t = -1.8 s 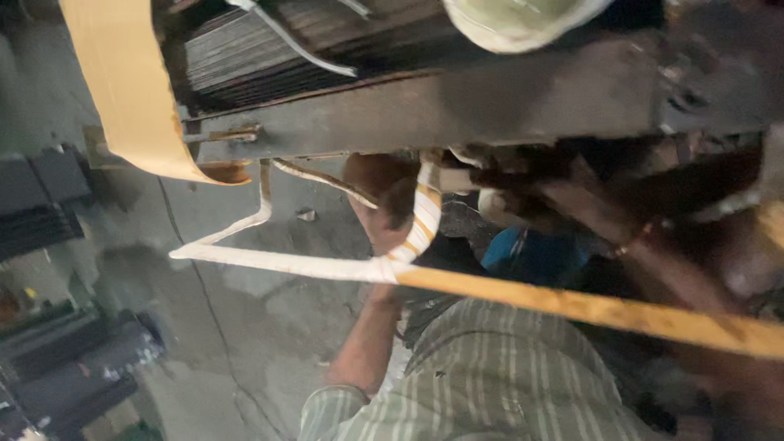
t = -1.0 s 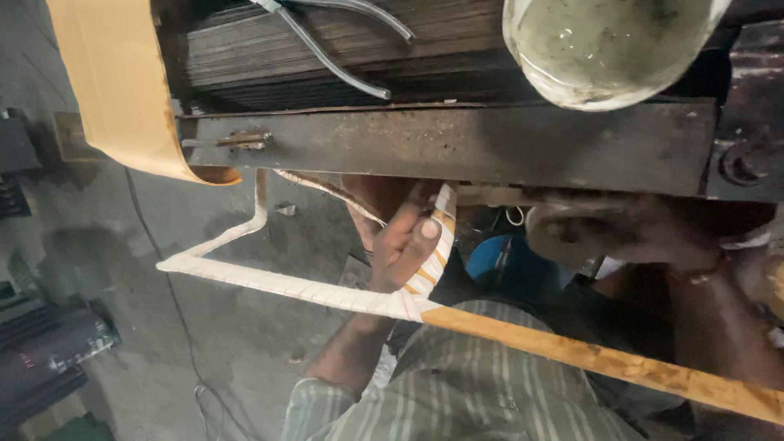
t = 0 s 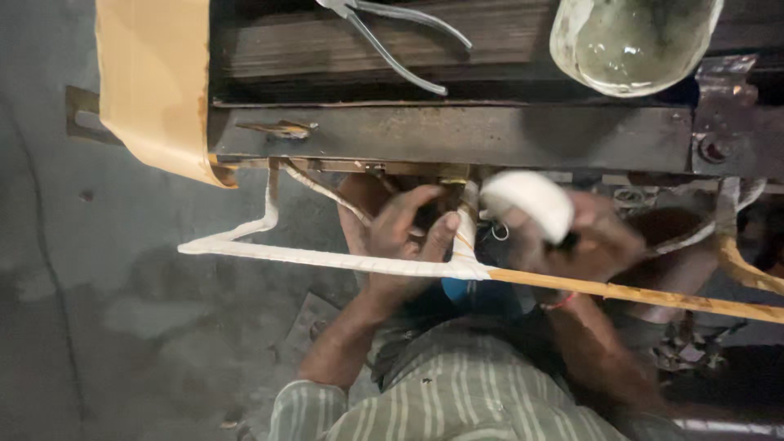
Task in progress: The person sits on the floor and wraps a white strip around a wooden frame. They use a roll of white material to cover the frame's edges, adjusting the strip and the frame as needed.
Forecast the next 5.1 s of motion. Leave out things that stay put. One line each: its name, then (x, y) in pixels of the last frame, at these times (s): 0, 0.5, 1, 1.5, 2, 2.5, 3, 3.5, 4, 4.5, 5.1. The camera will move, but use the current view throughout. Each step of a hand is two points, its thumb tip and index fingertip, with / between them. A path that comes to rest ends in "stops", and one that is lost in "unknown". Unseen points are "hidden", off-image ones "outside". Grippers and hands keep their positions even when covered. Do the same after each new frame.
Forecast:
roll of white tape: (529, 206) (440, 204) (404, 226) (406, 243) (488, 257) (512, 270) (559, 240) (495, 221) (404, 228) (467, 246) (493, 219)
left hand: (458, 219)/(438, 177) (423, 226)/(412, 178) (404, 235)/(382, 210) (428, 257)/(422, 240) (456, 276)/(442, 250) (459, 209)/(441, 189) (443, 223)/(417, 185) (478, 231)/(497, 177) (423, 250)/(407, 225) (474, 278)/(466, 263) (477, 248)/(491, 182)
right hand: (525, 207)/(556, 198) (509, 229)/(536, 210) (475, 246)/(479, 213) (470, 261)/(478, 228) (481, 272)/(471, 238) (510, 280)/(498, 245) (543, 267)/(536, 238) (476, 223)/(503, 216) (487, 251)/(497, 219) (473, 260)/(465, 230) (480, 248)/(500, 225)

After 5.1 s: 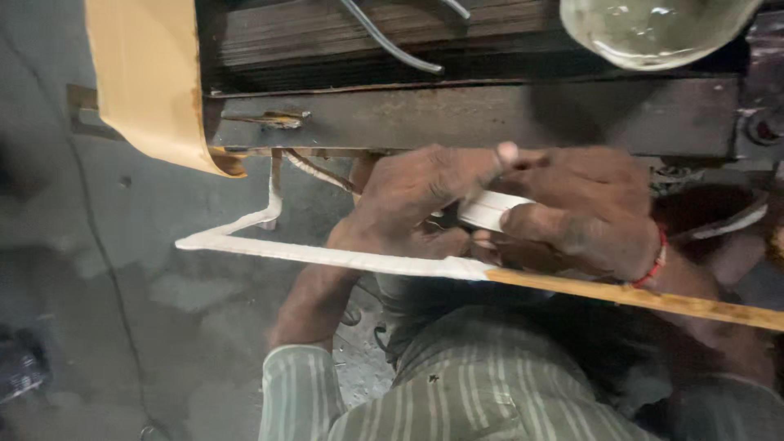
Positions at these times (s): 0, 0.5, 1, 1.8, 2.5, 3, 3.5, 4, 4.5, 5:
roll of white tape: (496, 212) (399, 211) (515, 249) (413, 196) (507, 259) (500, 208) (365, 213) (456, 261) (509, 214) (397, 209)
left hand: (482, 241)/(492, 171) (419, 231)/(400, 204) (481, 280)/(470, 253) (423, 223)/(393, 161) (469, 272)/(468, 259) (456, 251)/(455, 147) (388, 230)/(347, 167) (451, 275)/(423, 239) (451, 233)/(444, 144) (419, 224)/(386, 157)
right hand: (482, 243)/(503, 219) (504, 260)/(524, 223) (514, 264)/(508, 227) (517, 213)/(547, 176) (518, 279)/(507, 236) (494, 244)/(509, 203) (506, 220)/(527, 185) (467, 275)/(462, 236) (497, 215)/(506, 191) (496, 193)/(508, 170)

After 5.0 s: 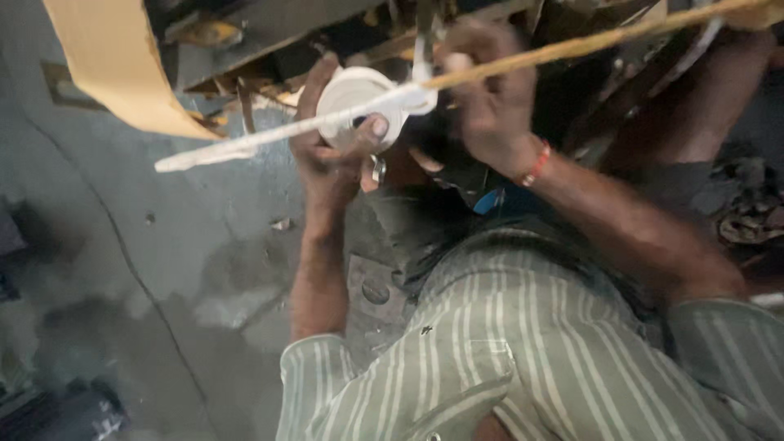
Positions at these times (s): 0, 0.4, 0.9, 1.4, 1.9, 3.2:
roll of white tape: (360, 110) (406, 189) (491, 74) (380, 72) (425, 193) (364, 169)
left hand: (383, 118)/(337, 61) (414, 209)/(396, 187) (402, 81)/(392, 38) (404, 77)/(367, 17) (430, 213)/(423, 177) (368, 170)/(339, 130)
right hand: (450, 67)/(456, 40) (411, 165)/(436, 92) (482, 44)/(476, 33) (478, 14)/(472, 14) (425, 165)/(427, 107) (423, 139)/(448, 76)

